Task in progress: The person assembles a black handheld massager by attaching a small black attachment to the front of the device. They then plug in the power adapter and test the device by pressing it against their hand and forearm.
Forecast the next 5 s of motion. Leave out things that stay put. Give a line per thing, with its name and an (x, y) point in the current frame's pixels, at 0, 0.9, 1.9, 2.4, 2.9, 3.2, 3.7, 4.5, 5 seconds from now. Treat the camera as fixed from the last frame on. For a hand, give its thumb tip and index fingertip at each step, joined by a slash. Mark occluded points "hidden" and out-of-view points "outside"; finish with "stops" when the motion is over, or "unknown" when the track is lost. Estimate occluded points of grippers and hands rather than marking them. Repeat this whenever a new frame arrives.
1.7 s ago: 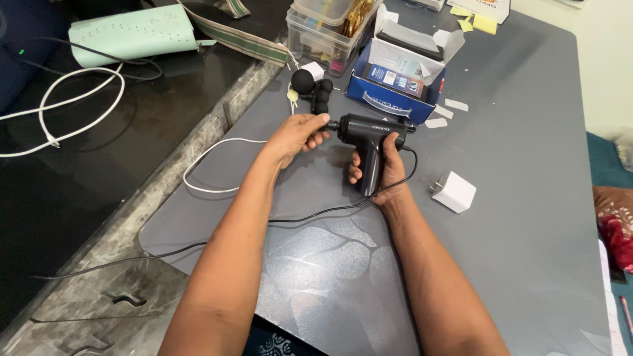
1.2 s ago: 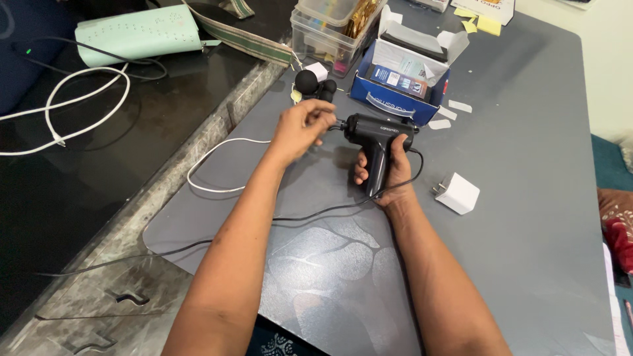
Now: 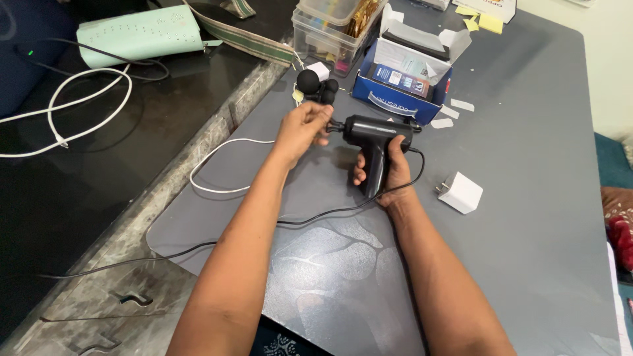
black handheld massage gun: (377, 139) (378, 140) (381, 140) (372, 142) (369, 139) (372, 136) (366, 138) (360, 135) (363, 134)
small black massager attachment: (334, 126) (339, 126) (340, 124) (334, 129) (329, 128) (333, 124) (321, 126) (325, 114) (323, 119)
left hand: (328, 113)/(328, 117) (336, 119)/(329, 132) (337, 133)/(334, 121) (340, 122)/(335, 128) (325, 121)/(331, 121) (330, 129)/(335, 119) (317, 110)/(310, 129) (322, 118)/(324, 109) (316, 108)/(313, 117)
right hand: (405, 136)/(359, 145) (409, 136)/(361, 143) (409, 135)/(361, 143) (410, 137)/(356, 154) (387, 136)/(352, 142) (393, 135)/(353, 141) (387, 138)/(354, 137) (389, 137)/(345, 142) (390, 133)/(351, 143)

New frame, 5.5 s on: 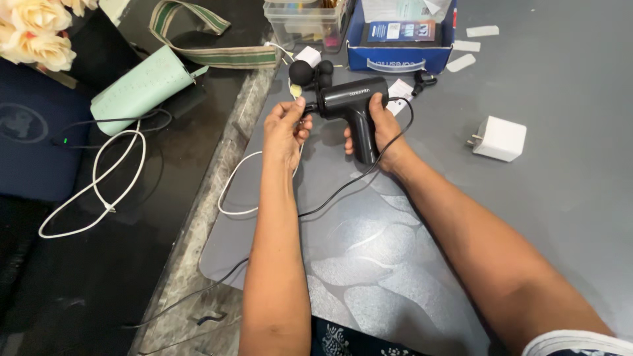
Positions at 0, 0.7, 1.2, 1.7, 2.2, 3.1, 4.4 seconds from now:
left hand: (300, 100)/(300, 109) (288, 100)/(294, 109) (303, 108)/(299, 105) (294, 103)/(295, 112) (294, 104)/(299, 116) (284, 98)/(299, 110) (307, 111)/(303, 106)

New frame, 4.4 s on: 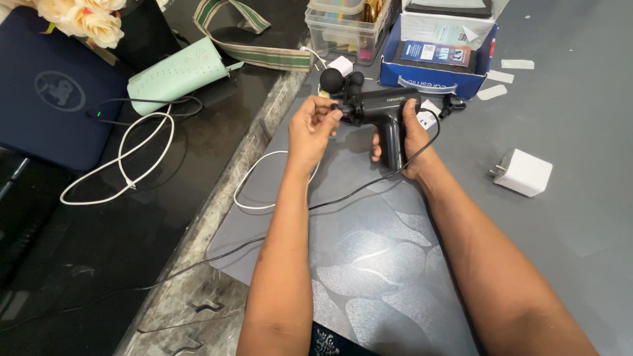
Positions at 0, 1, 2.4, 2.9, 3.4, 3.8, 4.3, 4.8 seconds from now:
left hand: (339, 114)/(335, 108) (335, 117)/(333, 104) (341, 109)/(338, 97) (329, 104)/(329, 116) (324, 104)/(329, 113) (337, 116)/(332, 113) (326, 107)/(326, 120) (332, 114)/(330, 111)

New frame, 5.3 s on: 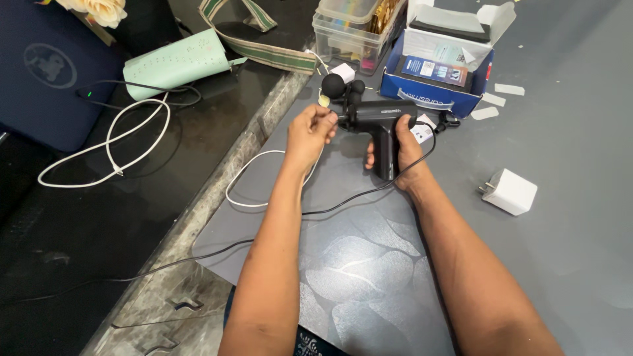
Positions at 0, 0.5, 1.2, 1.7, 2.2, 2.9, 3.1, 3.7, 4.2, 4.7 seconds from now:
left hand: (335, 116)/(334, 116) (329, 109)/(329, 116) (336, 118)/(334, 110) (330, 109)/(332, 119) (325, 108)/(328, 109) (329, 116)/(330, 109) (322, 109)/(326, 124) (319, 109)/(324, 127) (330, 117)/(331, 109) (325, 115)/(326, 110)
right hand: (409, 116)/(371, 137) (407, 116)/(371, 134) (408, 115)/(370, 135) (411, 114)/(371, 135) (409, 116)/(371, 134) (404, 115)/(371, 135) (399, 117)/(367, 136) stops

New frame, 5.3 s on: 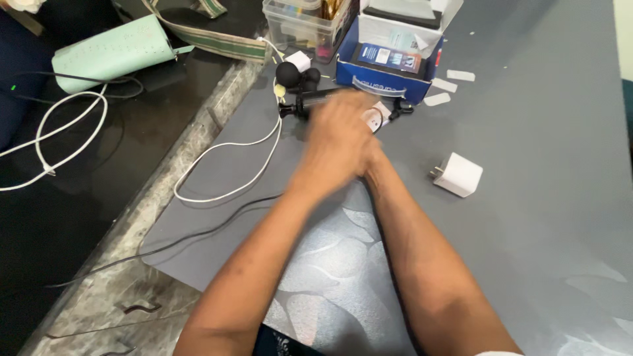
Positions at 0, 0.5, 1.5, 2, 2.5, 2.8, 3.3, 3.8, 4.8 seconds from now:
black handheld massage gun: (321, 106) (331, 107) (328, 108) (330, 111) (332, 108) (332, 107) (335, 105) (329, 107) (308, 115)
white power adapter: (459, 175) (466, 174) (239, 85) (197, 71) (157, 78) (146, 84) stops
left hand: (368, 139)/(376, 114) (454, 202)/(480, 179) (223, 78)/(238, 74) (214, 74)/(179, 60) (178, 88)/(149, 66) (275, 94)/(282, 105) (284, 110)/(281, 96) (280, 103)/(284, 103) (306, 118)/(296, 78)
right hand: (350, 100)/(323, 124) (346, 100)/(326, 121) (340, 100)/(323, 120) (344, 103)/(327, 124) (350, 100)/(327, 121) (351, 97)/(325, 120) (359, 95)/(325, 120) (352, 102)/(323, 117) (300, 132)/(313, 84)

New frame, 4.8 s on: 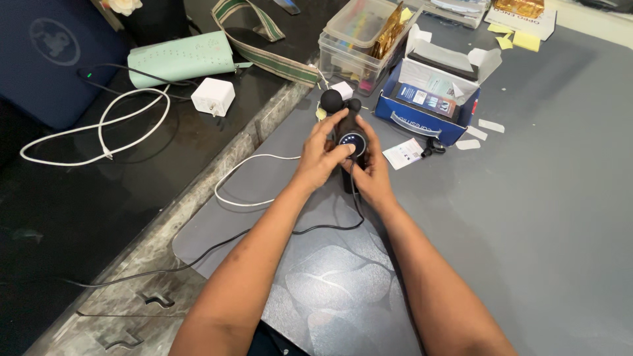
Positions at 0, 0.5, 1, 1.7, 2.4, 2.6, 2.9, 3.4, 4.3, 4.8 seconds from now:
black handheld massage gun: (351, 146) (346, 145) (347, 145) (347, 146) (349, 147) (355, 142) (364, 143) (367, 141) (343, 147) (338, 152)
small black massager attachment: hidden hidden hidden hidden hidden hidden (326, 134) (324, 131) (297, 146) (290, 162)
left hand: (350, 149)/(346, 112) (345, 147)/(343, 112) (346, 147)/(342, 111) (345, 147)/(342, 112) (310, 119)/(321, 116) (313, 127)/(324, 138) (326, 133)/(330, 128) (317, 127)/(318, 132) (291, 120)/(320, 120) (269, 108)/(310, 104)
right hand: (340, 160)/(360, 120) (340, 162)/(355, 119) (341, 161)/(356, 119) (342, 163)/(355, 119) (348, 161)/(365, 125) (371, 145)/(347, 140) (385, 136)/(350, 154) (385, 137)/(356, 150) (345, 151)/(337, 158) (349, 150)/(335, 159)

